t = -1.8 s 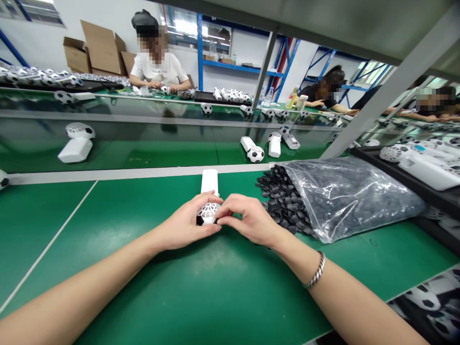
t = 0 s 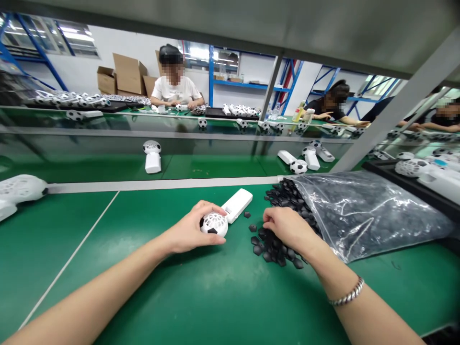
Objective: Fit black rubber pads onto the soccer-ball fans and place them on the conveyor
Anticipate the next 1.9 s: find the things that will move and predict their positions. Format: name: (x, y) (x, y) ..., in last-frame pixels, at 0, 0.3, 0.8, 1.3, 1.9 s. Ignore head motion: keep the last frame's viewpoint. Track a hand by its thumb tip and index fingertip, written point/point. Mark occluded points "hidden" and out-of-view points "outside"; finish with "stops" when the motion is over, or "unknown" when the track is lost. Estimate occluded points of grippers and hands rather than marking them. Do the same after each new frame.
black rubber pad: hidden (245, 221) (239, 218) (228, 235) (226, 234)
right hand: (265, 224)/(267, 228) (249, 218)/(247, 222) (241, 223)/(235, 216) (232, 234)/(228, 234) (227, 236)/(232, 232)

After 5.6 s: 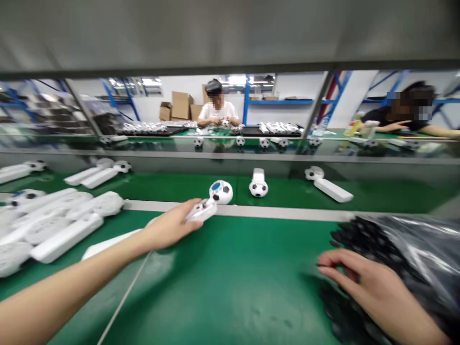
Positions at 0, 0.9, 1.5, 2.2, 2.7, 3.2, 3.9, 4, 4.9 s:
white soccer-ball fan: (211, 202) (248, 289) (275, 297) (283, 305) (276, 293) (280, 281) (281, 282) (282, 282) (288, 281)
black rubber pad: (319, 265) (323, 277) (307, 315) (295, 324) (287, 310) (273, 295) (273, 295) (273, 295) hidden
black rubber pad: hidden hidden hidden hidden hidden (315, 292) (296, 312) (296, 312) (275, 310)
left hand: (201, 222)/(203, 201) (250, 292)/(248, 273) (286, 316)/(276, 258) (299, 329)/(293, 278) (282, 308)/(282, 267) (264, 284)/(295, 269) (298, 319)/(294, 268) (297, 317)/(295, 269) (284, 323)/(303, 283)
right hand: (320, 272)/(321, 268) (328, 281)/(327, 280) (311, 315)/(315, 314) (297, 331)/(311, 309) (328, 260)/(326, 257) (326, 296)/(315, 293) (301, 315)/(293, 275) (300, 315)/(292, 276) unknown

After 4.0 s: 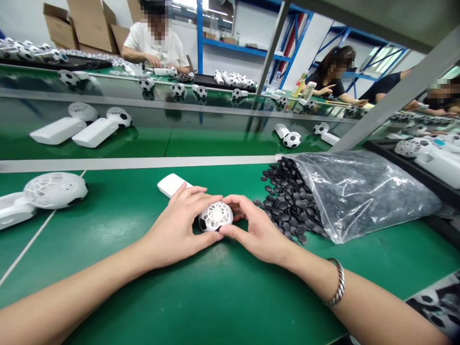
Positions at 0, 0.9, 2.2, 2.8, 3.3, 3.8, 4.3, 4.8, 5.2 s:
white soccer-ball fan: (205, 209) (213, 207) (217, 205) (218, 208) (212, 209) (192, 144) (152, 123) (171, 121) (171, 121)
white soccer-ball fan: (65, 126) (65, 126) (65, 126) (65, 126) (65, 126) (65, 126) (65, 126) (206, 123) (184, 215)
black rubber pad: (218, 229) (202, 233) hidden hidden hidden hidden hidden hidden hidden
black rubber pad: hidden hidden (218, 232) (197, 227) (197, 228) hidden hidden hidden hidden
left hand: (220, 233)/(224, 200) (209, 239)/(228, 208) (223, 241)/(223, 208) (201, 232)/(220, 204) (215, 226)/(221, 205) (189, 173)/(184, 157) (190, 134)/(183, 122) (206, 152)/(202, 136) (161, 241)/(172, 207)

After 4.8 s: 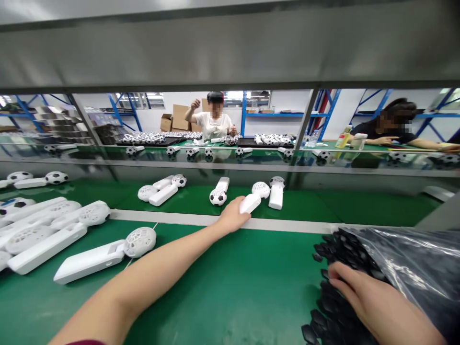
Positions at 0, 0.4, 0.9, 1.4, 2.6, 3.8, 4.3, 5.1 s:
white soccer-ball fan: (254, 198) (228, 297) (247, 304) (246, 293) (226, 305) (254, 275) (258, 277) (264, 276)
white soccer-ball fan: (154, 189) (154, 189) (154, 189) (154, 189) hidden (178, 265) stops
black rubber pad: hidden (297, 277) (286, 288) (261, 297) (259, 312) (252, 297) (254, 295) hidden
black rubber pad: hidden hidden hidden hidden hidden (297, 331) (285, 327) (274, 325)
left hand: (249, 215)/(245, 198) (202, 323)/(216, 278) (268, 315)/(271, 265) (269, 315)/(270, 266) unknown
right hand: (332, 280)/(332, 283) (309, 286)/(302, 287) (297, 310)/(291, 305) (275, 315)/(277, 310) (328, 274)/(325, 270) (304, 334)/(297, 336) (285, 330)/(284, 283) (323, 278)/(315, 277)

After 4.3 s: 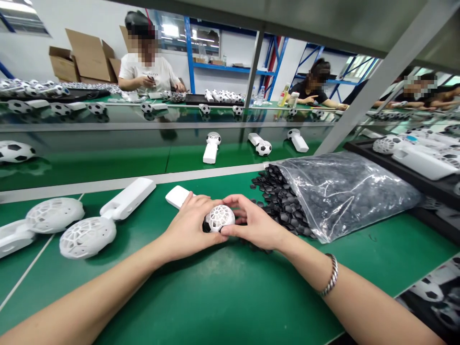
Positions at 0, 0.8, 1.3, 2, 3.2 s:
white soccer-ball fan: (209, 213) (214, 211) (215, 210) (219, 211) (223, 208)
black rubber pad: (222, 231) (215, 234) (208, 233) hidden hidden
black rubber pad: hidden hidden (225, 229) (227, 234) (204, 224)
left hand: (227, 237)/(226, 206) (227, 241)/(228, 208) (224, 244)/(231, 212) (228, 238)/(233, 214) (217, 230)/(225, 206)
right hand: (222, 232)/(222, 206) (254, 197)/(249, 199) (234, 227)/(224, 233) (230, 227)/(234, 210) (235, 218)/(229, 216)

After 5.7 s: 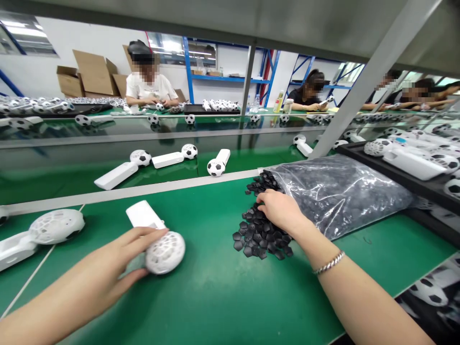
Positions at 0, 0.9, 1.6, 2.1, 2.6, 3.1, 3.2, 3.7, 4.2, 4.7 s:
white soccer-ball fan: (157, 239) (202, 227) (202, 224) (200, 229) (195, 218) (195, 220) (195, 219) (196, 218) (205, 214) (205, 212)
black rubber pad: hidden (228, 211) (215, 228) (216, 232) (201, 230) (200, 231) (199, 231) (200, 229) hidden hidden
black rubber pad: hidden hidden hidden hidden (229, 208) (222, 225) (217, 230) (216, 229) (210, 236) hidden
left hand: (164, 261)/(178, 232) (218, 236)/(211, 202) (219, 232)/(216, 207) (212, 236)/(216, 206) (192, 220)/(218, 206) (208, 240)/(217, 207) (216, 243)/(217, 207) (218, 234)/(217, 209) (216, 239)/(222, 211) (216, 238)/(217, 215)
right hand: (260, 204)/(258, 202) (233, 213)/(225, 211) (221, 229)/(219, 212) (240, 187)/(240, 185) (232, 206)/(229, 207) (226, 225)/(221, 227) (222, 229)/(219, 229) (218, 229)/(224, 222) (250, 211)/(249, 212) (233, 219)/(229, 216)

